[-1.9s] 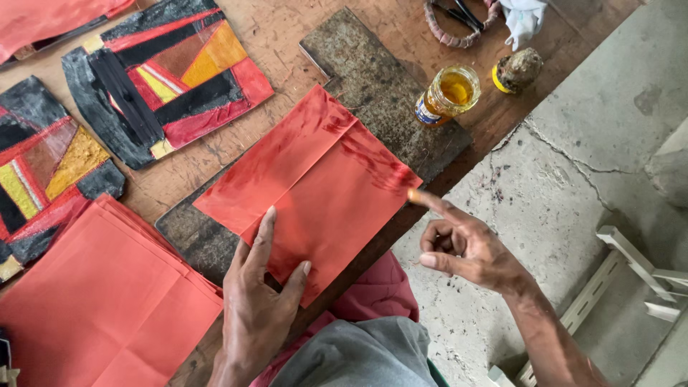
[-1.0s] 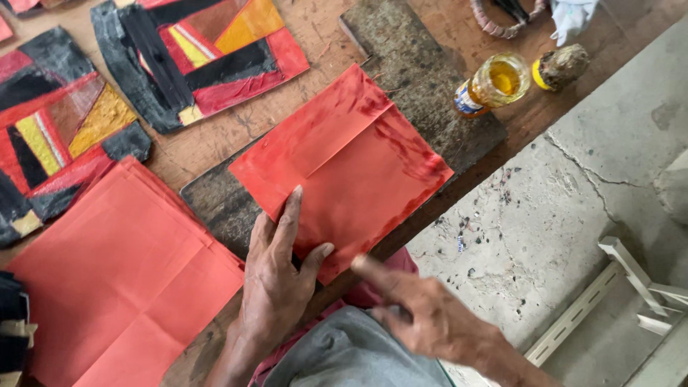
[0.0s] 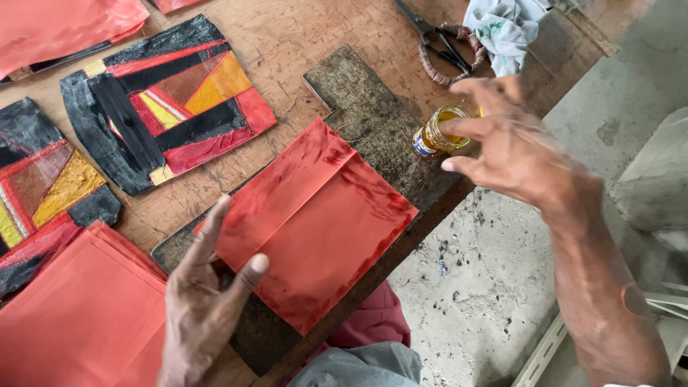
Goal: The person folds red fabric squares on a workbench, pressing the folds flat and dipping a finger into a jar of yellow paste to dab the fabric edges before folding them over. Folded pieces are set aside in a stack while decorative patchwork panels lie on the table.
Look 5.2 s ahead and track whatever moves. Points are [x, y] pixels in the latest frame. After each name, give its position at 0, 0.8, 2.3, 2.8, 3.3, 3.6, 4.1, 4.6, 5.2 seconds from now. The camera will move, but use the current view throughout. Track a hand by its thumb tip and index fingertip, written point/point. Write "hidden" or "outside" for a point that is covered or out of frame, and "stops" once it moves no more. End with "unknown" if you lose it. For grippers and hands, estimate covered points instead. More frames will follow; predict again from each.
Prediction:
red fabric square with a folded flap: [310, 224] [314, 222] [330, 212] [329, 210] [325, 215] [324, 214] [324, 214] [325, 211] [330, 201]
left hand: [266, 262]/[223, 200] [300, 188]/[266, 128] [303, 178]/[275, 121] [304, 177]/[277, 118] [301, 179]/[276, 123] [301, 179]/[276, 123] [303, 177]/[278, 120] [301, 176]/[278, 122] [292, 172]/[281, 127]
right hand: [447, 177]/[447, 143] [418, 286]/[409, 205] [359, 344]/[327, 285] [372, 342]/[328, 298] [450, 164]/[456, 138] [436, 214]/[463, 178] [386, 338]/[355, 269] [380, 313]/[369, 222] [349, 355]/[342, 265]

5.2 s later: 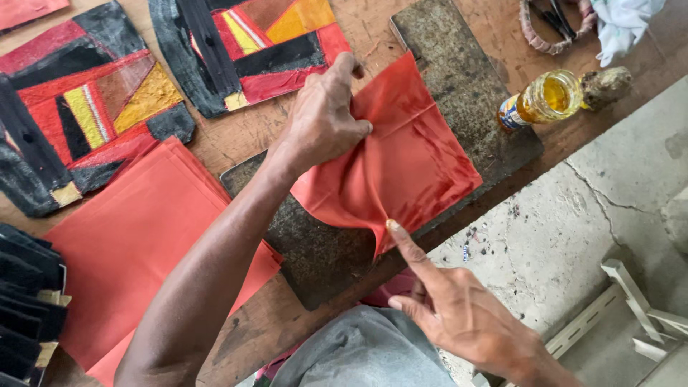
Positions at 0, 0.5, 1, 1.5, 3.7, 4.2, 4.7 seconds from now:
red fabric square with a folded flap: [389, 159] [377, 172] [412, 194] [375, 178] hidden outside outside
left hand: [359, 122]/[356, 72] [360, 109]/[347, 73] [421, 187]/[431, 129] [237, 192]/[228, 136] unknown
right hand: [389, 311]/[395, 225] [406, 372]/[369, 331] [451, 158]/[487, 15] [467, 86]/outside outside outside outside

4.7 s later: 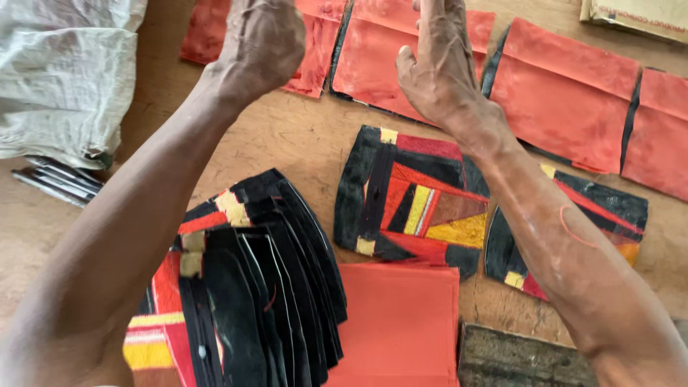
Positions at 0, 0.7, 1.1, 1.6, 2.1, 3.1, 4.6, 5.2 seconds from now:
creased red fabric square: [392, 328] [392, 328] [392, 328] [378, 316] [383, 329] [389, 337] outside outside
left hand: [304, 29]/[299, 29] [381, 179]/[372, 160] [397, 286]/[406, 273] [393, 283]/[395, 280] [394, 294]/[402, 289] [393, 294]/[393, 296] outside/[434, 367] outside/[520, 371]
right hand: [406, 45]/outside [467, 231]/[504, 181] [498, 329]/[523, 283] [471, 367]/[505, 325] [429, 309]/[474, 261] [417, 325]/[435, 280] outside outside

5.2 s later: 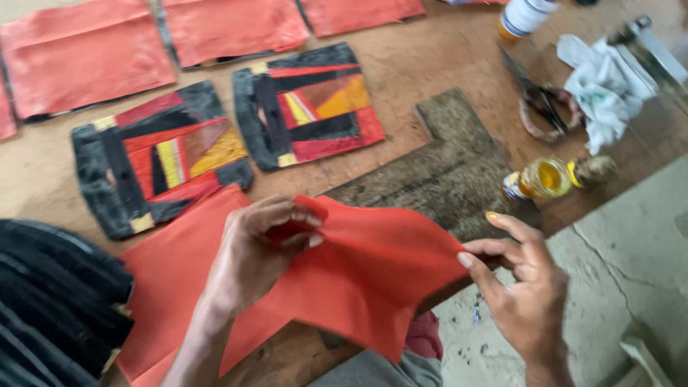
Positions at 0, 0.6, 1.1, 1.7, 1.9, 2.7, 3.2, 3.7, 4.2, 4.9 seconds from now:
creased red fabric square: [371, 274] [419, 207] [427, 212] [423, 212] [423, 211] stops
left hand: [321, 247]/[319, 218] [374, 203]/[405, 153] [381, 201]/[417, 152] [378, 202]/[413, 153] [378, 202]/[413, 153] [376, 200]/[414, 150] [377, 199]/[415, 149] [374, 198]/[413, 149] stops
right hand: [469, 260]/[497, 218] [493, 235]/[545, 208] [559, 237]/[599, 188] [529, 225]/[533, 191] [532, 224]/[533, 188] [537, 295]/[549, 240] [497, 304]/[491, 258] [480, 313]/[473, 268] [456, 330]/[446, 276] [426, 343]/[416, 282]

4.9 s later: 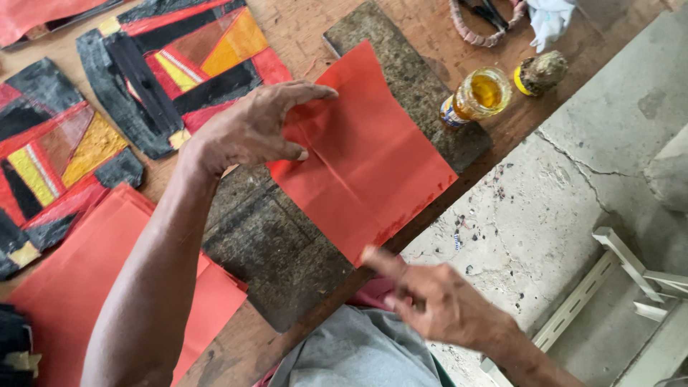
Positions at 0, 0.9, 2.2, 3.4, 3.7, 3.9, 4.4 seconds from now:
left hand: [299, 158]/[332, 91] [304, 119]/[332, 98] [325, 135]/[325, 101] [319, 145]/[332, 89] stops
right hand: [388, 299]/[362, 242] [439, 246]/[431, 196] [478, 148]/[469, 109] [442, 246]/[432, 183] [434, 261]/[417, 193] [423, 271]/[407, 198] [399, 293]/[379, 221]

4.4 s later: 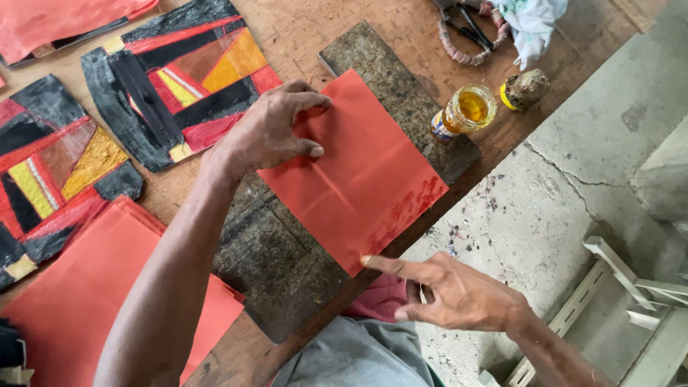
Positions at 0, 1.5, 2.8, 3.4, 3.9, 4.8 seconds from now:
creased red fabric square: [351, 174] [350, 173] [349, 173] [348, 175] [308, 123] [294, 47]
left hand: [319, 154]/[328, 100] [319, 153]/[328, 100] [317, 155]/[327, 99] [315, 154]/[328, 100] [286, 110]/[288, 56] [297, 69]/[252, 25]
right hand: [394, 303]/[374, 231] [408, 280]/[379, 219] [408, 270]/[375, 215] [479, 214]/[440, 160] [505, 170]/[502, 118] [485, 151]/[470, 111]

